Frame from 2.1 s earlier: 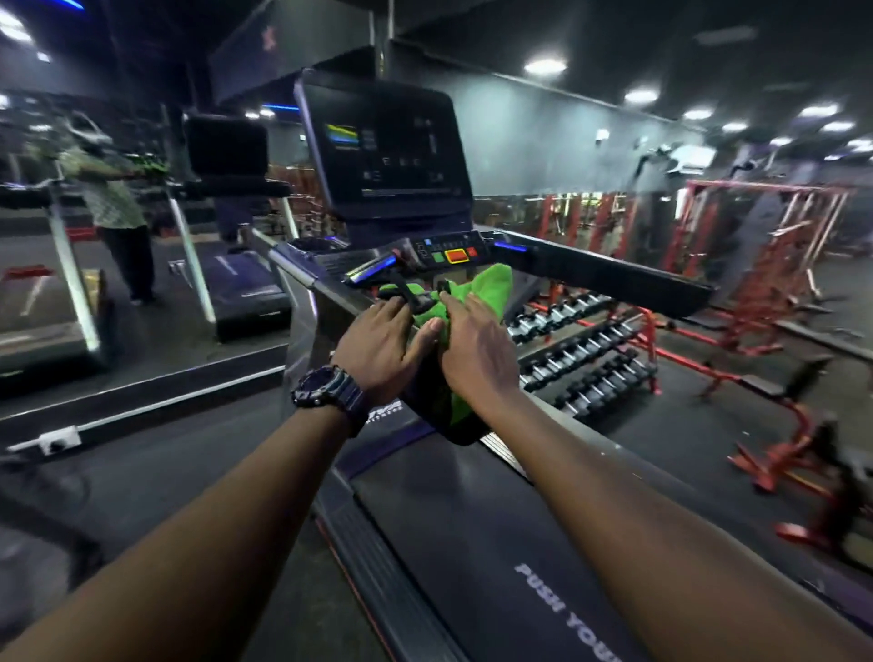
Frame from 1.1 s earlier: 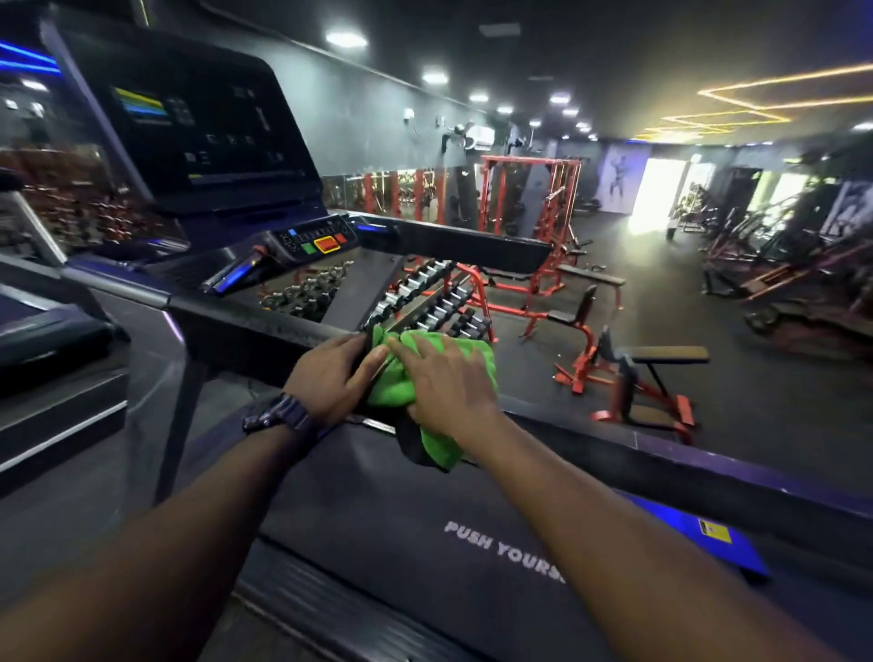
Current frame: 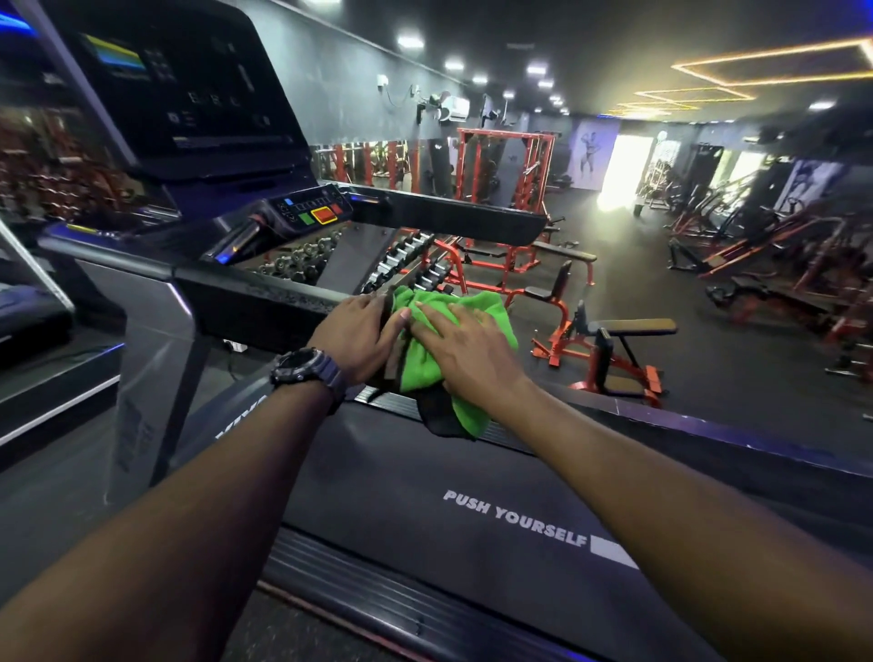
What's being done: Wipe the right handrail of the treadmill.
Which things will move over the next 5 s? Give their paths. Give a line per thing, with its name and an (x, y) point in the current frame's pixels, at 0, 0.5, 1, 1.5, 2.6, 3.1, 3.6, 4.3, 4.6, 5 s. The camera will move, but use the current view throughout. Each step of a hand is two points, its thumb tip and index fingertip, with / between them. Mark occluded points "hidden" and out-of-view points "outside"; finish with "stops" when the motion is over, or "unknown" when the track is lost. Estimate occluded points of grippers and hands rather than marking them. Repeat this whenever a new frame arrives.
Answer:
green and dark grey cleaning cloth: (450, 352) (454, 354) (443, 352) (451, 351) (403, 335) (335, 320) (284, 306) (296, 311) (405, 340) (457, 351)
left hand: (404, 311)/(386, 309) (400, 319)/(381, 310) (381, 348)/(357, 300) (368, 326)/(353, 297) (280, 294)/(274, 284) (220, 281)/(215, 268) (203, 311)/(192, 256) (226, 312)/(214, 262) (269, 312)/(247, 272) (232, 306)/(192, 269)
right hand: (449, 357)/(417, 316) (452, 359)/(413, 304) (446, 358)/(405, 300) (450, 365)/(416, 300) (391, 329)/(356, 292) (324, 325)/(288, 273) (276, 316)/(254, 267) (301, 308)/(275, 269) (408, 367)/(377, 298) (455, 369)/(427, 309)

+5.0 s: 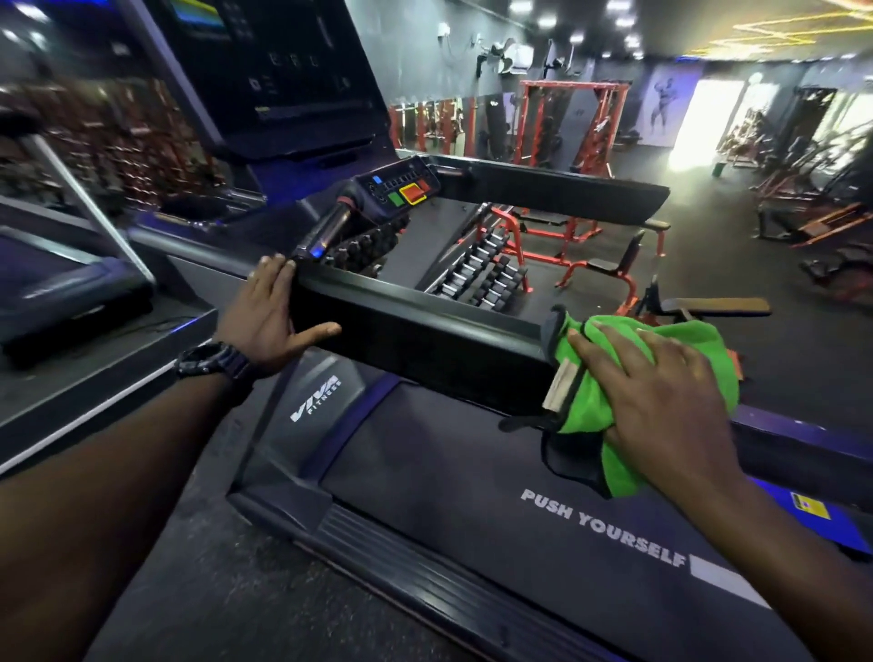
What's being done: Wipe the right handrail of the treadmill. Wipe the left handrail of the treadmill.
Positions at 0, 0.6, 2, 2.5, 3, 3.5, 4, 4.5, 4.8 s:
green and dark grey cleaning cloth: (630, 392) (346, 300) (477, 358) (572, 382) (626, 405) (542, 353) (512, 349) (445, 326) (429, 322)
left hand: (339, 321)/(286, 269) (309, 283)/(281, 258) (433, 329)/(403, 298) (497, 357)/(449, 319) (519, 363)/(474, 320) (462, 346)/(423, 305) (442, 314)/(402, 304) (417, 278)/(385, 298) (399, 274)/(399, 304)
right hand: (622, 413)/(587, 334) (307, 284)/(300, 263) (516, 381)/(490, 363) (614, 428)/(580, 397) (644, 404)/(605, 341) (562, 339)/(500, 320) (523, 323)/(472, 320) (457, 297)/(410, 293) (446, 290)/(402, 293)

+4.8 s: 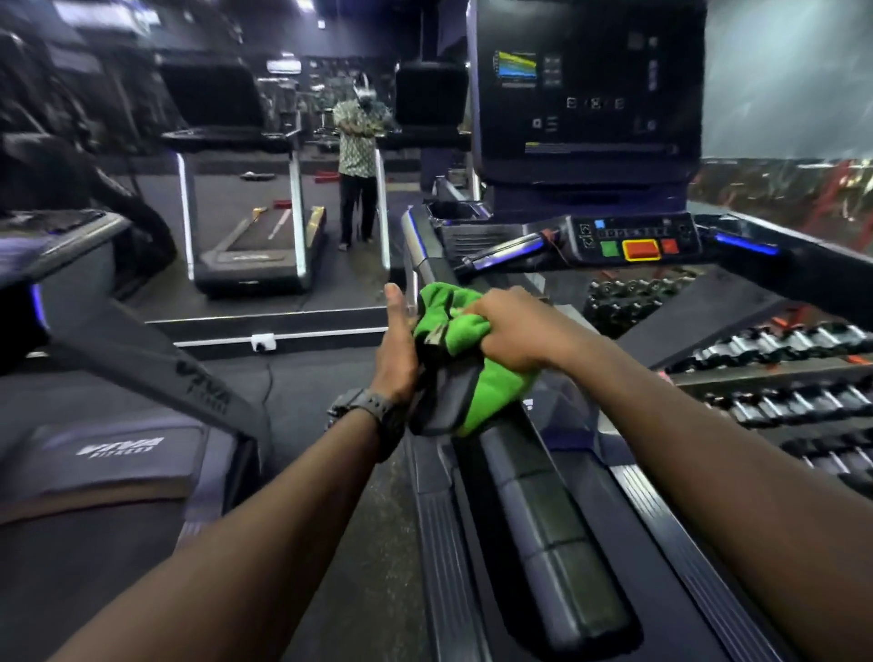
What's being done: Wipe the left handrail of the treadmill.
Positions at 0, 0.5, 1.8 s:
green and dark grey cleaning cloth: (461, 355) (446, 310) (572, 632)
left hand: (401, 286)/(452, 327) (408, 277)/(448, 299) (488, 521)/(522, 500)
right hand: (490, 335)/(459, 319) (461, 304)/(456, 294) outside/(642, 626)

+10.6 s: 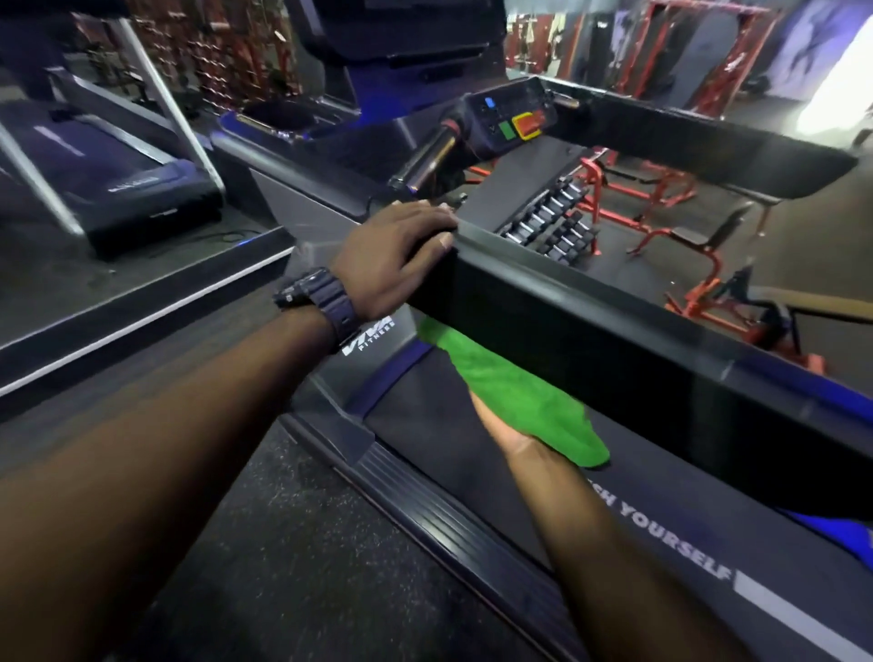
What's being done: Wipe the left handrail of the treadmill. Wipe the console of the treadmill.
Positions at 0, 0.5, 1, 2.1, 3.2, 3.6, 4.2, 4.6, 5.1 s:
green and dark grey cleaning cloth: hidden hidden (739, 522) outside (690, 357) (604, 296) (452, 96) (447, 145) (432, 163)
left hand: (449, 239)/(455, 227) (632, 314)/(569, 271) (856, 425)/(740, 350) outside/(819, 422) (668, 346)/(614, 329) (644, 275)/(585, 289) (460, 127)/(433, 135) (441, 115)/(407, 150) (411, 142)/(384, 172)

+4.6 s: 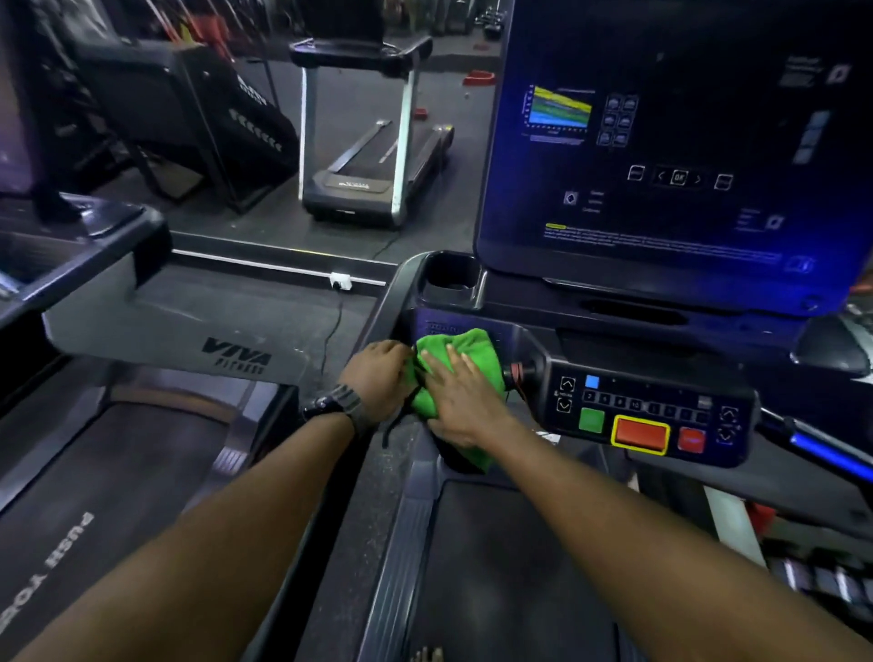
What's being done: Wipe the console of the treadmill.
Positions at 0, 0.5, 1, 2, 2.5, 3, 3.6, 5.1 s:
green and dark grey cleaning cloth: (457, 382) (457, 382) (470, 376) (468, 394) (479, 390) (482, 399) (470, 380) (459, 320)
left hand: (413, 367)/(406, 365) (418, 362)/(407, 362) (425, 376)/(429, 349) (435, 367)/(425, 343) (435, 365)/(424, 345) (433, 366)/(424, 344) (423, 351)/(405, 330) (428, 275)/(414, 276)
right hand: (423, 420)/(424, 367) (441, 390)/(436, 368) (443, 391)/(444, 378) (439, 388)/(444, 367) (460, 392)/(455, 367) (456, 394)/(458, 367) (501, 383)/(464, 353) (474, 344)/(452, 318)

